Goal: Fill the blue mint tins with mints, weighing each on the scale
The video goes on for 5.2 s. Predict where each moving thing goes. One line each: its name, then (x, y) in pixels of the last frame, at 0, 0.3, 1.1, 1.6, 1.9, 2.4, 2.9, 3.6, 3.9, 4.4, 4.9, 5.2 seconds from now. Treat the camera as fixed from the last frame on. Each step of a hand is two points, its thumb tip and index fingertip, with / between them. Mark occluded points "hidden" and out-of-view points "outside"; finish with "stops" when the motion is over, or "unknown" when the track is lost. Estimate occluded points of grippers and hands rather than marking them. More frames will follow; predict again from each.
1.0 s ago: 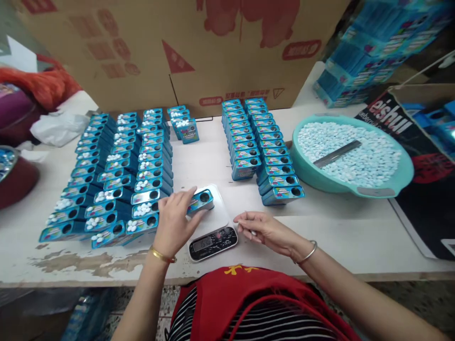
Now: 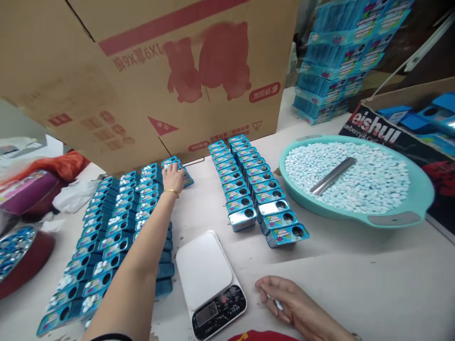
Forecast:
blue mint tin: (181, 177) (191, 210) (202, 262) (202, 262) (202, 262) (202, 262) (202, 262) (202, 262) (206, 262) (209, 263) (199, 260) (199, 267)
handful of white mints: (278, 304) (284, 306) (291, 339) (268, 324) (235, 305) (197, 297) (205, 301) (241, 278) (237, 269) (235, 255) (250, 262) (259, 277)
left hand: (185, 176)/(185, 175) (194, 212)/(189, 213) (147, 290)/(144, 281) (160, 304)/(161, 291) (190, 293)/(191, 268) (194, 277)/(193, 271) (197, 310)/(204, 292) (190, 282)/(183, 252) (203, 275)/(199, 256) (212, 282)/(221, 263) (200, 271)/(191, 258) (199, 280)/(183, 257)
right hand: (260, 282)/(257, 289) (267, 290)/(262, 288) (275, 319)/(272, 310) (253, 316)/(252, 306) (226, 284)/(222, 289) (201, 278)/(192, 280) (198, 280)/(195, 284) (239, 264)/(232, 261) (236, 252)/(233, 251) (235, 244)/(231, 241) (249, 252)/(246, 249) (257, 265)/(250, 258)

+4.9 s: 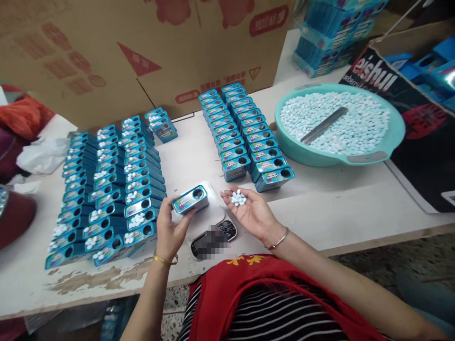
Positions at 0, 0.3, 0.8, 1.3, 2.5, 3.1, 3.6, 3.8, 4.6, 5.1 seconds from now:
handful of white mints: (238, 198) (245, 208) (253, 214) (249, 217) (239, 209) (258, 218) (254, 225) (244, 224) (238, 223) (255, 219)
left hand: (193, 209)/(183, 198) (191, 215)/(175, 198) (167, 216)/(159, 205) (187, 220)/(171, 199) (196, 211)/(187, 200) (169, 213)/(162, 201) (180, 219)/(172, 208) (236, 243)/(242, 227) (195, 203)/(197, 199) (147, 205)/(141, 197)
right hand: (238, 190)/(235, 187) (244, 200)/(238, 195) (252, 204)/(245, 200) (247, 207)/(240, 204) (236, 199)/(231, 197) (255, 207)/(248, 203) (250, 211)/(241, 208) (242, 211)/(233, 209) (234, 212)/(226, 210) (251, 209)/(244, 205)

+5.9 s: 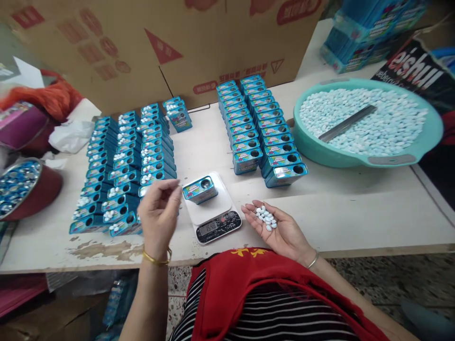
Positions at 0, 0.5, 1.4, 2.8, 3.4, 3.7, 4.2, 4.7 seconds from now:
blue mint tin: (200, 189) (204, 185) (250, 169) stops
blue mint tin: (180, 119) (180, 119) (177, 113) (203, 189) stops
handful of white mints: (266, 218) (270, 214) hidden (273, 243) (248, 223) (235, 208) (253, 218) (272, 237)
left hand: (185, 191)/(183, 185) (213, 189)/(209, 175) (181, 112)/(179, 110) (262, 242)/(265, 240) (240, 225)/(243, 227) (210, 195)/(215, 194) (242, 219)/(246, 212) (262, 236)/(263, 235)

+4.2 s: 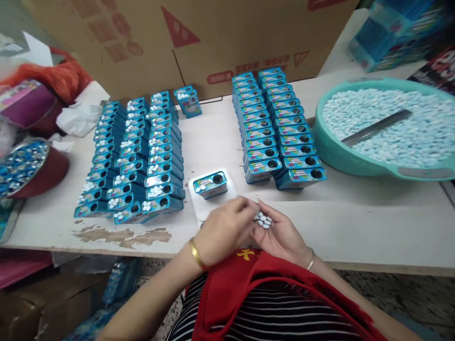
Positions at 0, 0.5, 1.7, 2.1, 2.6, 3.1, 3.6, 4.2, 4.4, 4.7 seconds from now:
blue mint tin: (210, 185) (210, 185) (210, 185) (210, 185) (210, 185) (210, 185) (210, 185) (210, 185) (208, 181) (233, 184)
handful of white mints: (263, 220) (281, 242) (262, 211) (275, 222) (265, 225) (254, 223) (254, 207) (263, 214) (270, 215) (278, 220)
left hand: (252, 221)/(257, 213) (271, 239)/(271, 238) (194, 178)/(197, 171) (174, 190)/(175, 185) (199, 205)/(201, 199) (246, 225)/(249, 220) (227, 191)/(228, 188) (216, 202)/(214, 182) (216, 189)/(208, 170) (238, 191)/(238, 176)
right hand: (255, 204)/(247, 200) (268, 227)/(263, 223) (259, 199)/(250, 195) (270, 215)/(260, 206) (261, 217)/(249, 208) (247, 211)/(237, 205) (247, 195)/(238, 189) (257, 202)/(247, 196) (263, 202)/(253, 197) (272, 207)/(260, 203)

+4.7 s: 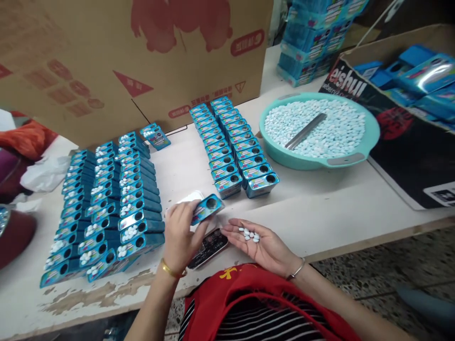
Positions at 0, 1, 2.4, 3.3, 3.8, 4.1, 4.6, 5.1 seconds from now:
blue mint tin: (205, 209) (233, 194) stops
blue mint tin: (158, 139) (158, 138) (190, 213) (190, 213) (215, 213) (271, 201) (273, 189) (272, 197)
handful of white mints: (250, 235) (262, 224) (255, 265) (239, 248) (243, 242) (263, 242) (272, 235) (262, 239)
left hand: (208, 216)/(203, 203) (163, 133)/(160, 138) (247, 271)/(247, 266) (184, 210)/(190, 208) (219, 219)/(217, 202) (283, 210)/(276, 198) (284, 193)/(283, 184) (166, 133)/(159, 128)
right hand: (242, 224)/(232, 222) (254, 213)/(253, 216) (240, 247)/(235, 251) (230, 234)/(221, 237) (234, 229)/(226, 236) (254, 226)/(246, 232) (261, 218)/(254, 226) (255, 225)/(247, 233)

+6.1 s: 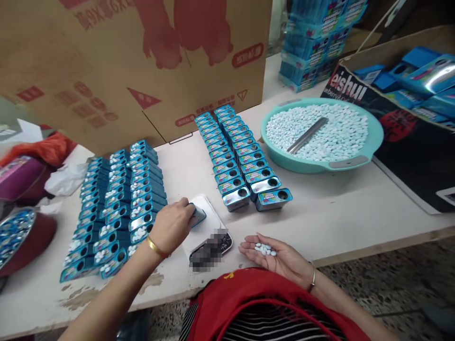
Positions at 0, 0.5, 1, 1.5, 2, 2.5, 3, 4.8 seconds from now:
handful of white mints: (265, 249) (263, 257) (261, 266) (215, 225) (242, 238) (253, 260) (228, 231) hidden
left hand: (196, 216)/(189, 218) (267, 271)/(268, 267) (254, 264)/(257, 259) (196, 221)/(198, 221) (238, 242)/(244, 235) (245, 254)/(249, 249) (187, 217)/(189, 215) (156, 239)/(160, 234)
right hand: (255, 236)/(247, 239) (256, 245)/(240, 245) (248, 247)/(246, 249) (214, 213)/(205, 213) (234, 220)/(222, 218) (242, 241)/(232, 238) (221, 210)/(205, 211) (322, 132)/(326, 138)

